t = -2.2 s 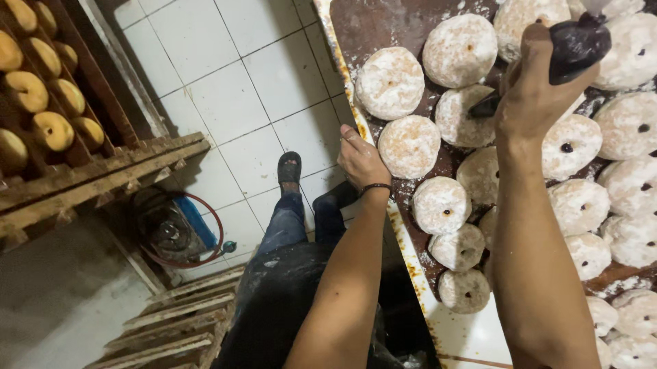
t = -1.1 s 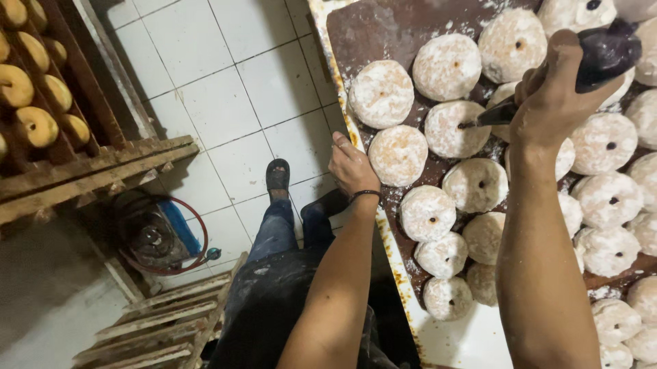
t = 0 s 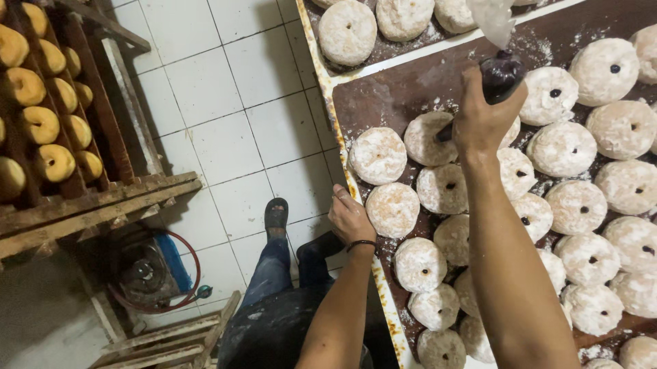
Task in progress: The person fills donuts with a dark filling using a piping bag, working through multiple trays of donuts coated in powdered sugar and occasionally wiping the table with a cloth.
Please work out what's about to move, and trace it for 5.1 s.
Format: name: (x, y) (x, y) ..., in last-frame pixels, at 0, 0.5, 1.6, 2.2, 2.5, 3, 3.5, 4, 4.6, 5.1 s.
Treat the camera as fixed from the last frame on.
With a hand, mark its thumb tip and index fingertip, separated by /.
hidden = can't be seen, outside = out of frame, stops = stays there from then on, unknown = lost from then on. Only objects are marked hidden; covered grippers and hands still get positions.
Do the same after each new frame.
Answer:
piping bag with dark filling: (499, 78) (520, 71) (452, 78) (413, 103) (425, 96) (451, 93) (499, 132) (464, 155) (444, 169) (460, 168)
right hand: (470, 69)/(486, 73) (492, 62)/(513, 61) (423, 75)/(437, 76) (385, 98)/(402, 97) (394, 89)/(417, 86) (423, 80)/(434, 84) (473, 118)/(470, 141) (428, 148)/(448, 142) (413, 160)/(427, 158) (427, 156)/(443, 155)

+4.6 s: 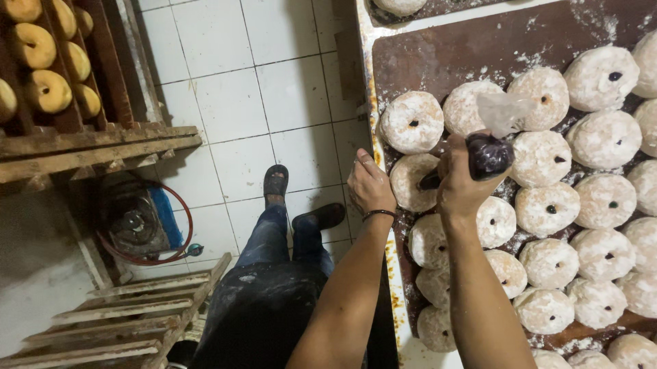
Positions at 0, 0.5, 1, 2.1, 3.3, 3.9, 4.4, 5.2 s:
piping bag with dark filling: (488, 156) (507, 156) (584, 175) outside hidden outside outside outside
right hand: (455, 142)/(470, 141) (473, 139)/(490, 140) (638, 162)/(592, 152) outside unknown

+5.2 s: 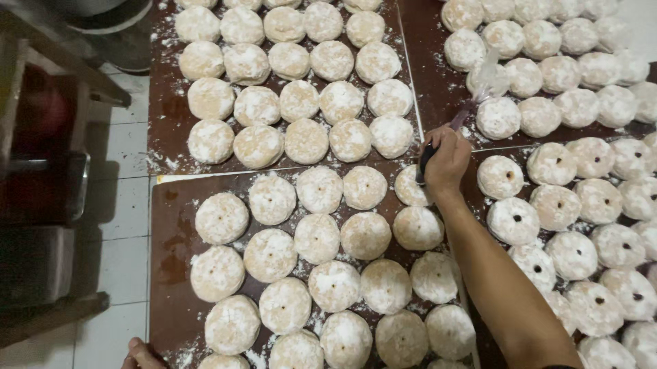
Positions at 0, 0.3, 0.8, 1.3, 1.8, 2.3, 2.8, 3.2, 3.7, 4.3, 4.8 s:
piping bag with dark filling: (441, 141) (450, 143) (457, 144) (431, 135) (402, 144) (398, 145) (394, 142) (363, 138) (339, 144) (334, 145) (337, 138)
right hand: (449, 129)/(436, 147) (462, 129)/(450, 146) (474, 126)/(460, 141) (461, 108)/(441, 123) (410, 135)/(398, 150) (404, 137)/(394, 151) (406, 124)/(396, 139) (383, 114)/(369, 129) (342, 140)/(335, 155) (339, 131)/(333, 145) (350, 113)/(342, 129)

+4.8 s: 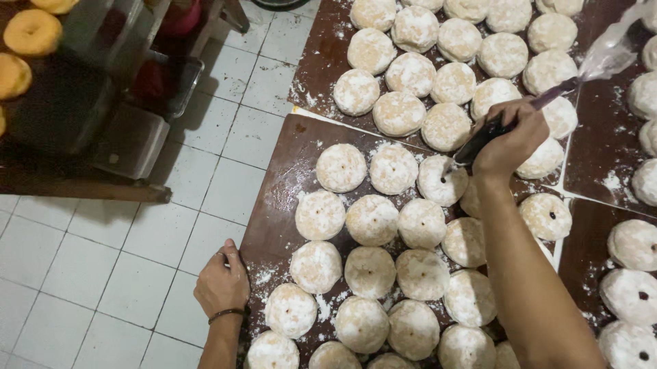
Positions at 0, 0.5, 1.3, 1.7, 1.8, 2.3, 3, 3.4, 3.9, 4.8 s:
piping bag with dark filling: (497, 126) (440, 120) (429, 127) (430, 123) (428, 124) (374, 110) (355, 122) (361, 118) (367, 113) (380, 117)
left hand: (230, 241)/(228, 253) (232, 243)/(231, 252) (232, 242)/(234, 253) (233, 242)/(234, 254) (233, 243)/(234, 254) (231, 244)/(235, 254) (231, 245)/(236, 253) (231, 245)/(237, 254) (232, 246)/(238, 255) (235, 248)/(242, 261)
right hand: (531, 105)/(507, 119) (462, 106)/(442, 120) (439, 118)/(424, 132) (445, 108)/(429, 124) (449, 104)/(433, 120) (390, 91)/(376, 109) (354, 123)/(348, 141) (363, 113)/(357, 130) (373, 104)/(365, 122) (397, 97)/(389, 117)

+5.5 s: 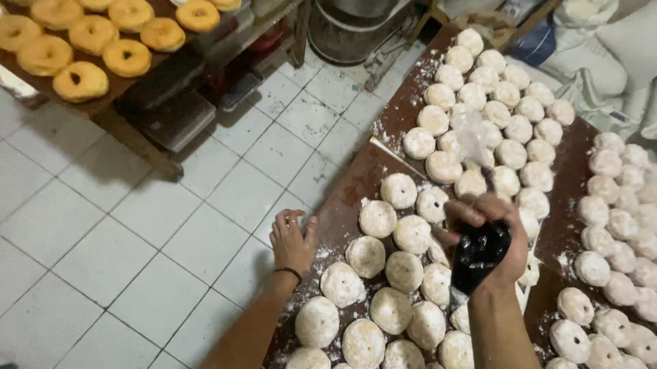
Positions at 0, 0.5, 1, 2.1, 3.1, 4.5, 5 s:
piping bag with dark filling: (480, 246) (458, 338) (486, 349) (412, 191) (414, 193) (474, 223) (456, 224)
left hand: (317, 215)/(307, 218) (476, 263)/(487, 270) (536, 256)/(546, 266) (299, 243)/(291, 246) (304, 242)/(295, 245) stops
right hand: (512, 208)/(515, 228) (489, 286)/(492, 328) (532, 310)/outside (430, 179)/(416, 191) (426, 184)/(414, 197) (496, 217)/(478, 221) (467, 219)/(453, 229)

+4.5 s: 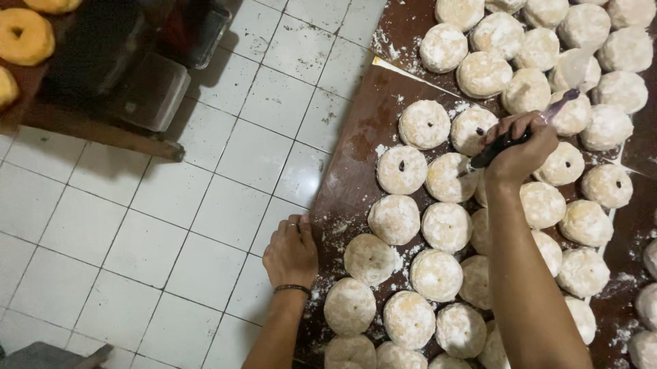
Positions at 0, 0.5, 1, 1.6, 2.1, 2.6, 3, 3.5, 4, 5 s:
piping bag with dark filling: (513, 137) (489, 146) (497, 141) (571, 150) (556, 152) (545, 153) (557, 150) (586, 148) (605, 177) (589, 179)
left hand: (305, 216)/(300, 221) (304, 218)/(301, 221) (303, 219)/(300, 224) (302, 221)/(299, 226) (299, 223)/(294, 226) (302, 219)/(296, 221) (300, 220)/(294, 223) (299, 220)/(293, 225) (293, 218)/(284, 223) (293, 217)/(284, 220)
right hand: (545, 122)/(519, 134) (503, 135)/(485, 153) (519, 128)/(497, 145) (630, 136)/(592, 143) (595, 136)/(567, 147) (573, 138)/(549, 155) (590, 132)/(564, 148) (634, 132)/(600, 144) (646, 167)/(618, 173) (620, 168)/(593, 179)

